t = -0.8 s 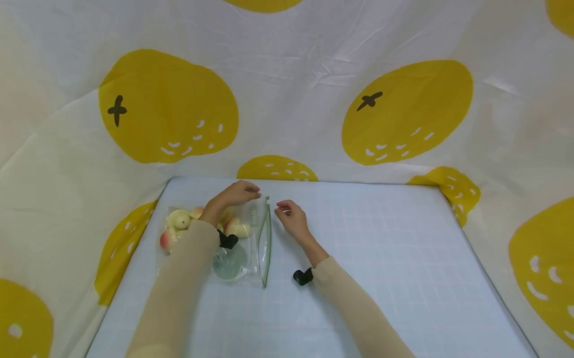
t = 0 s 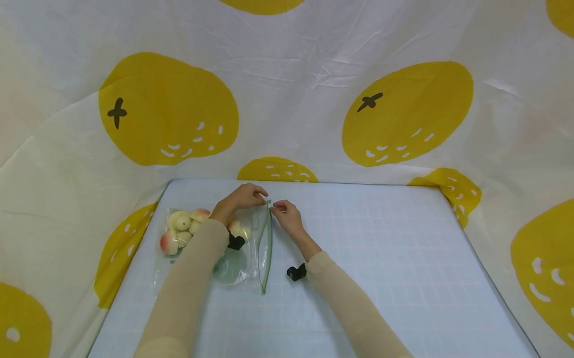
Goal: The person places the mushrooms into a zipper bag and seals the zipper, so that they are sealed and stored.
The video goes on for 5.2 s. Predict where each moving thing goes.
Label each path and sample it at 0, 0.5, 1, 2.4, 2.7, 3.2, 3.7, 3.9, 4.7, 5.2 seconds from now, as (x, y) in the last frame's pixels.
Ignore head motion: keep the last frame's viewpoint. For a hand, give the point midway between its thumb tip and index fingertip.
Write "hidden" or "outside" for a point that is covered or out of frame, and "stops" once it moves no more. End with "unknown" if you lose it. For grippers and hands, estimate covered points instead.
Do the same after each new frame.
right hand: (270, 207) (269, 208) (268, 208) (268, 221) (268, 224) (268, 233) (266, 244) (265, 249) (266, 268) (269, 280)

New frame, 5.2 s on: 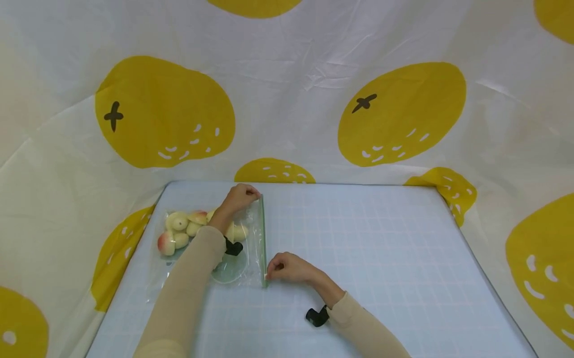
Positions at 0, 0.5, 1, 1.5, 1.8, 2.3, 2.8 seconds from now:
left hand: (258, 196) (260, 198) (256, 197) (245, 219) (238, 240) (235, 260) (237, 258)
right hand: (266, 281) (267, 286) (276, 269) (300, 251) (318, 247) (333, 253) (339, 248)

